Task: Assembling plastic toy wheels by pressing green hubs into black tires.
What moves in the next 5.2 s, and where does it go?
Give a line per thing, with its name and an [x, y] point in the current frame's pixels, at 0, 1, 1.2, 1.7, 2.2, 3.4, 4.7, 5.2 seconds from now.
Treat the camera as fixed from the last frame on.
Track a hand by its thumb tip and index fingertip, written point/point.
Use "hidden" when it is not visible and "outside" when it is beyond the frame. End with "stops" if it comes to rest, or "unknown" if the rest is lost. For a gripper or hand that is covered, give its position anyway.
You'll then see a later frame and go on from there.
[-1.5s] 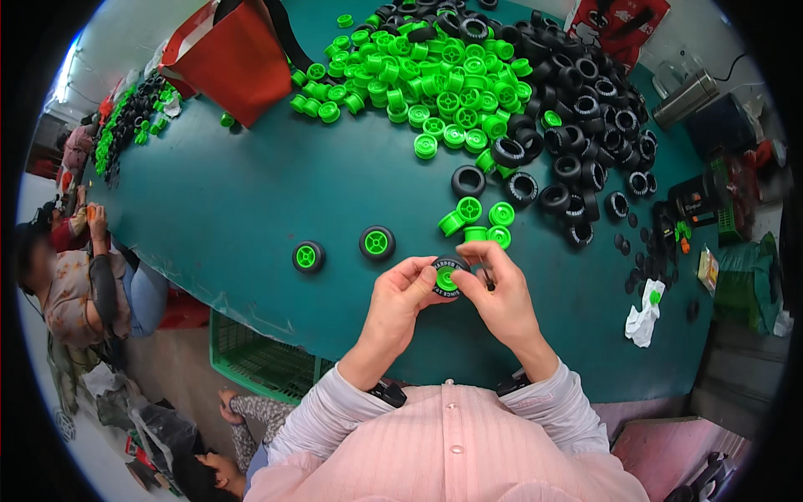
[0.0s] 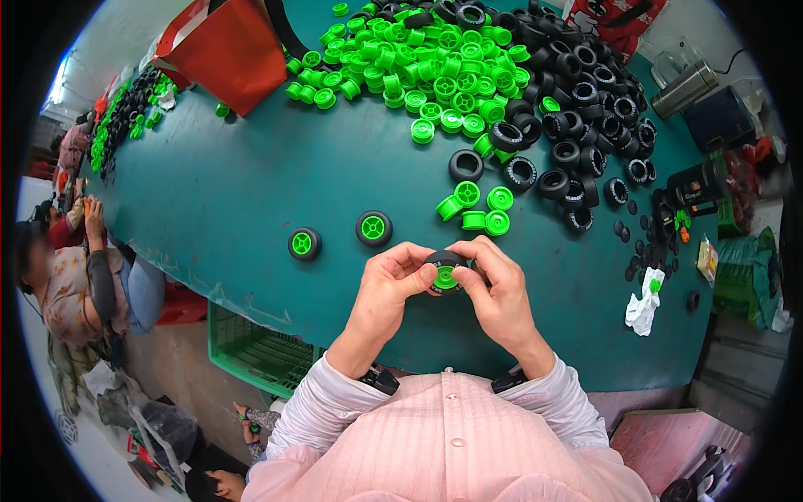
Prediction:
black toy wheel with green hub: [444, 274] [446, 265] [445, 262] [448, 260] [448, 263] [448, 263] [428, 254] [419, 250]
thin metal pick with yellow handle: [484, 275] [492, 271] [492, 274] [493, 269] [497, 275] [494, 269] [460, 272] [446, 255]
left hand: [434, 268]/[439, 254] [435, 263]/[438, 250] [430, 259]/[435, 246] [433, 256]/[442, 249] [434, 262]/[440, 252] [436, 259]/[443, 251] [433, 250]/[435, 226] [429, 250]/[426, 223]

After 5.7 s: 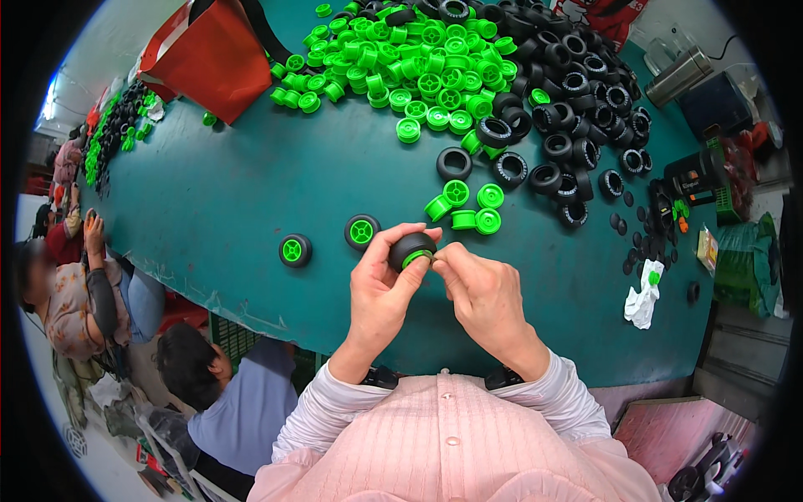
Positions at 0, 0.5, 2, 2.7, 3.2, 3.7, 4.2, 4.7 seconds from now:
left hand: [426, 257]/[421, 225] [427, 263]/[423, 229] [434, 256]/[430, 226] [430, 253]/[428, 226] [416, 245]/[409, 219] [431, 264]/[429, 237] [426, 252]/[425, 223] [419, 249]/[410, 221]
right hand: [440, 264]/[450, 267] [446, 268]/[452, 267] [445, 257]/[443, 227] [443, 261]/[439, 223] [441, 256]/[438, 231] [440, 269]/[437, 238] [443, 264]/[443, 228] [437, 255]/[435, 236]

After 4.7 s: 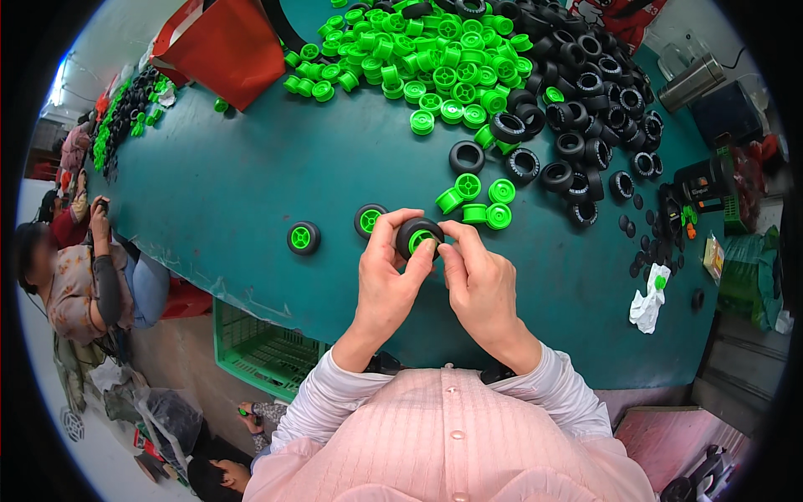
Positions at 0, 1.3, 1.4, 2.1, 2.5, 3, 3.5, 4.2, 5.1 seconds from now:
black toy wheel with green hub: [420, 240] [428, 241] [429, 239] [438, 252] [438, 255] [439, 250] [415, 234] [418, 243] [412, 242]
thin metal pick with yellow handle: hidden hidden hidden [482, 255] [484, 263] [484, 260] [445, 241] [476, 250] [448, 248]
left hand: [429, 240]/[421, 212] [443, 254]/[444, 228] [443, 251]/[443, 225] [425, 243]/[437, 228] [427, 244]/[440, 233] [428, 248]/[430, 228] [412, 241]/[408, 207] [421, 247]/[419, 218] [411, 238]/[409, 219]
right hand: [447, 247]/[445, 228] [449, 257]/[452, 220] [451, 254]/[455, 216] [452, 247]/[455, 245] [453, 258]/[455, 251] [449, 255]/[454, 244] [452, 248]/[450, 239] [438, 249]/[445, 228] [458, 246]/[454, 248]

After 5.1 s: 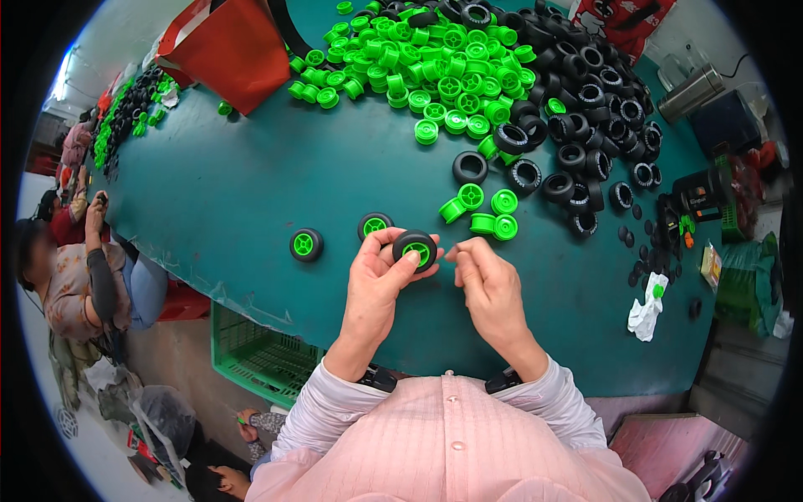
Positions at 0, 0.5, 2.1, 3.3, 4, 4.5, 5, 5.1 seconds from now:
black toy wheel with green hub: [415, 251] [426, 265] [442, 272] [448, 271] [451, 270] [445, 263] stops
thin metal pick with yellow handle: [450, 257] [479, 261] hidden [491, 271] [492, 271] [493, 280] [487, 283] [485, 280]
left hand: [415, 248]/[412, 228] [429, 266]/[429, 238] [432, 272]/[435, 250] [437, 262]/[444, 258] [437, 260]/[441, 251] [438, 258]/[439, 240] [449, 266]/[447, 252] [447, 262]/[443, 249]
right hand: [461, 255]/[456, 258] [442, 259]/[444, 250] [454, 270]/[450, 243] [456, 265]/[451, 246] [457, 272]/[461, 243] [467, 263]/[463, 249] [462, 265]/[459, 259] [460, 260]/[457, 256]

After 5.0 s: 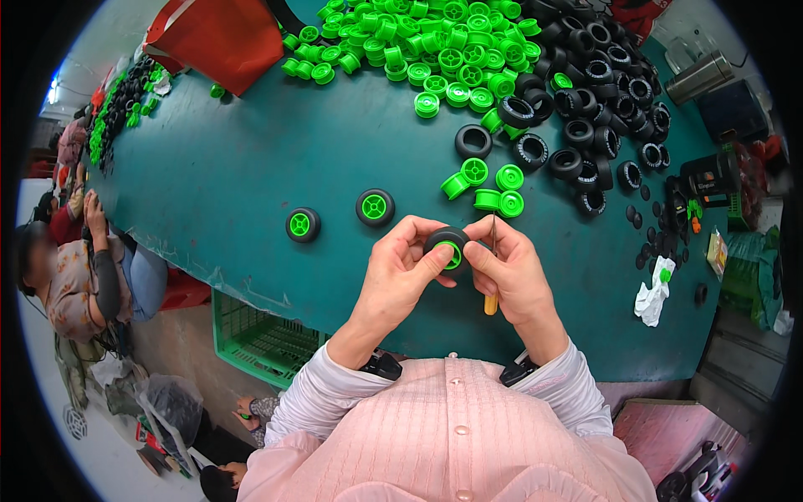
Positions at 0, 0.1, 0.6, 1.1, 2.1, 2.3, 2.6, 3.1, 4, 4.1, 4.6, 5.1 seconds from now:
thin metal pick with yellow handle: [492, 262] [490, 260] [503, 250] [503, 260] [492, 256] [495, 257] [491, 257] [496, 254] [503, 254] [497, 252] [490, 253] [497, 249]
left hand: [451, 245]/[449, 229] [449, 241]/[445, 227] [445, 232]/[448, 220] [433, 231]/[445, 223] [439, 235]/[444, 231] [442, 232]/[447, 230] [436, 226]/[448, 224] [440, 232]/[451, 223] [438, 234]/[451, 228] [441, 237]/[451, 230] [441, 240]/[446, 234] [443, 231]/[451, 228]
right hand: [465, 244]/[462, 237] [463, 238]/[459, 234] [475, 229]/[466, 224] [476, 235]/[465, 227] [462, 246]/[459, 239] [465, 241]/[462, 238] [462, 240]/[458, 235] [471, 229]/[465, 224] [469, 243]/[468, 226] [466, 242]/[464, 228] [456, 247]/[459, 236] [463, 242]/[465, 230]

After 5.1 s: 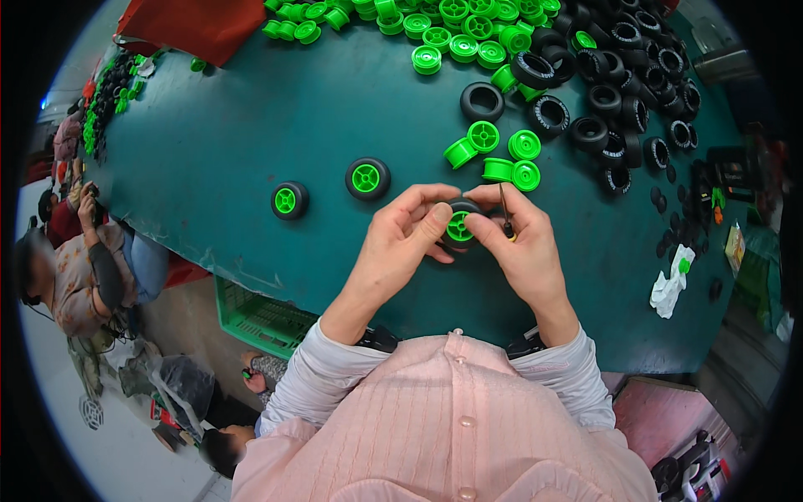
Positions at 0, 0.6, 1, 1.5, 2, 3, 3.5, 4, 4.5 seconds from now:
thin metal pick with yellow handle: [508, 227] [505, 231] [505, 235] [515, 247] [521, 243] [513, 245] stops
left hand: [447, 205]/[456, 199] [438, 202]/[449, 196] [448, 216]/[454, 210] [458, 247]/[445, 182] [446, 218]/[448, 189] [446, 217]/[457, 202] [451, 234]/[453, 187] [445, 222]/[452, 202] [449, 221]/[451, 211]
right hand: [469, 218]/[472, 203] [472, 215]/[473, 201] [465, 231]/[470, 215] [479, 226]/[474, 205] [478, 231]/[476, 198] [473, 222]/[473, 217] [486, 212]/[476, 218] [467, 230]/[467, 219] [468, 238]/[469, 222]

